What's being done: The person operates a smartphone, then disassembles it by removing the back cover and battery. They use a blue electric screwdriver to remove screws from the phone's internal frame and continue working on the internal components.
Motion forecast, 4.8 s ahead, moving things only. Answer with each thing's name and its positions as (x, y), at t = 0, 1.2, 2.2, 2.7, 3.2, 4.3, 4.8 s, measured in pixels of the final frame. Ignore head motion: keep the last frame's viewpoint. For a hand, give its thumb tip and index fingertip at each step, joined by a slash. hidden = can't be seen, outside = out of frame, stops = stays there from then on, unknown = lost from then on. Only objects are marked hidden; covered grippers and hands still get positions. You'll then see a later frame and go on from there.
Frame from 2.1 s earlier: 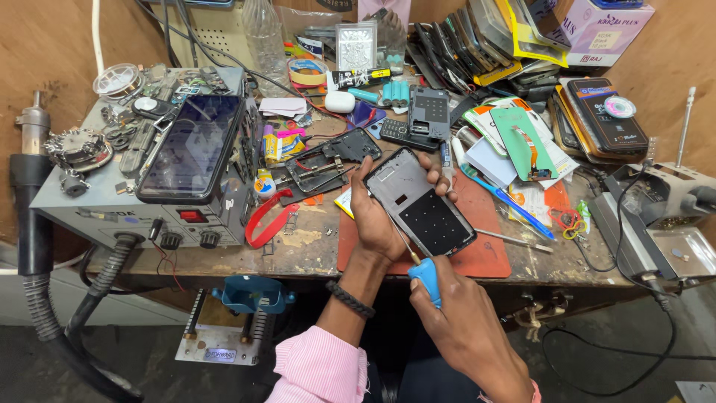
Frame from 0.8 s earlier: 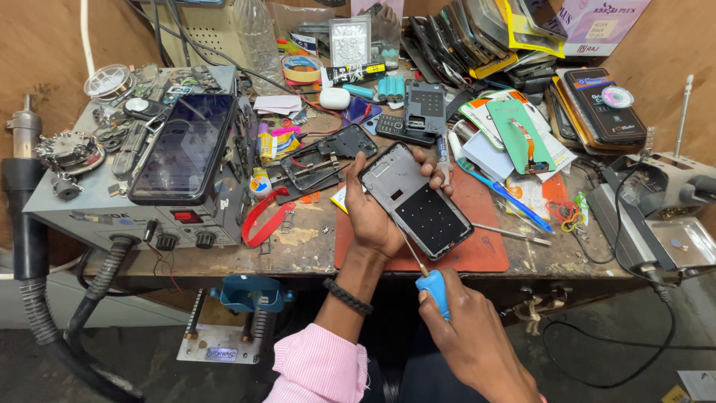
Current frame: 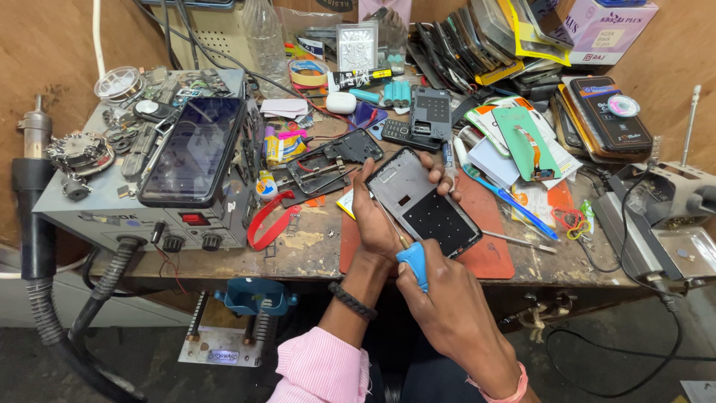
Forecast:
blue electric screwdriver: (415, 263) (417, 264) (432, 267) (440, 252) (446, 243) (439, 245) (436, 247)
right hand: (403, 269)/(423, 268) (405, 269)/(422, 264) (421, 274)/(438, 269) (428, 257)/(452, 250) (430, 245)/(456, 240) (424, 248)/(449, 241) (424, 254)/(447, 244)

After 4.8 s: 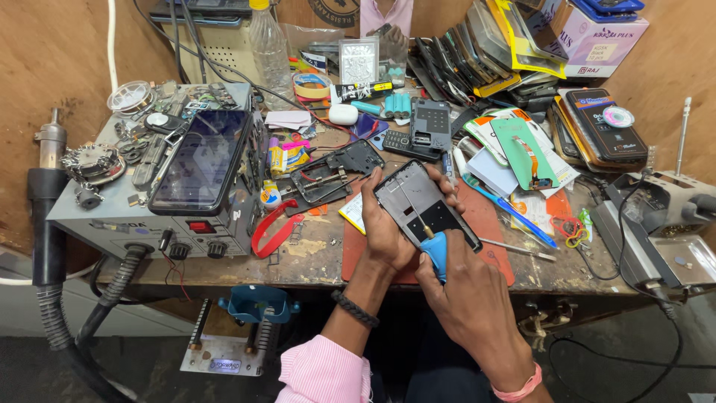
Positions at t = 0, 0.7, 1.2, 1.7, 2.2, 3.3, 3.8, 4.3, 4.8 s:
grey and black smartphone frame: (426, 212) (427, 214) (427, 214) (428, 209) (420, 222) (388, 165) (386, 167) (402, 176) (402, 180)
blue electric screwdriver: (435, 253) (435, 255) (432, 253) (497, 250) (487, 198) (456, 293) (450, 296) (464, 279) (462, 275)
left hand: (374, 166)/(434, 179) (373, 166)/(438, 179) (375, 166)/(438, 180) (371, 167)/(418, 156) (413, 233)/(404, 231) (349, 158)/(415, 161) (346, 159)/(412, 159) (362, 157)/(426, 170) (365, 158)/(430, 176)
right hand: (423, 260)/(446, 250) (424, 259)/(444, 249) (420, 256)/(440, 245) (456, 234)/(479, 233) (457, 218)/(472, 180) (447, 294)/(460, 266) (441, 301)/(454, 267) (453, 292)/(457, 254) (452, 287)/(452, 254)

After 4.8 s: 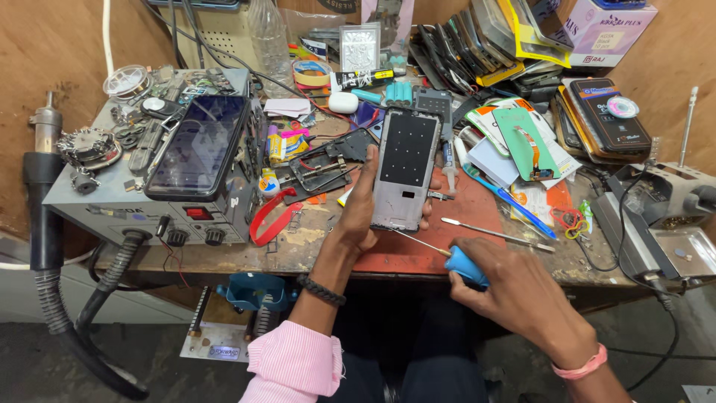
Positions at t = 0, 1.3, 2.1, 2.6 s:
blue electric screwdriver: (464, 266) (477, 269) (456, 264) (450, 264)
left hand: (367, 146)/(434, 166) (371, 152)/(431, 168) (372, 153)/(434, 165) (362, 148)/(426, 153)
right hand: (454, 278)/(455, 245) (469, 283)/(469, 252) (447, 278)/(453, 255) (436, 276)/(442, 265)

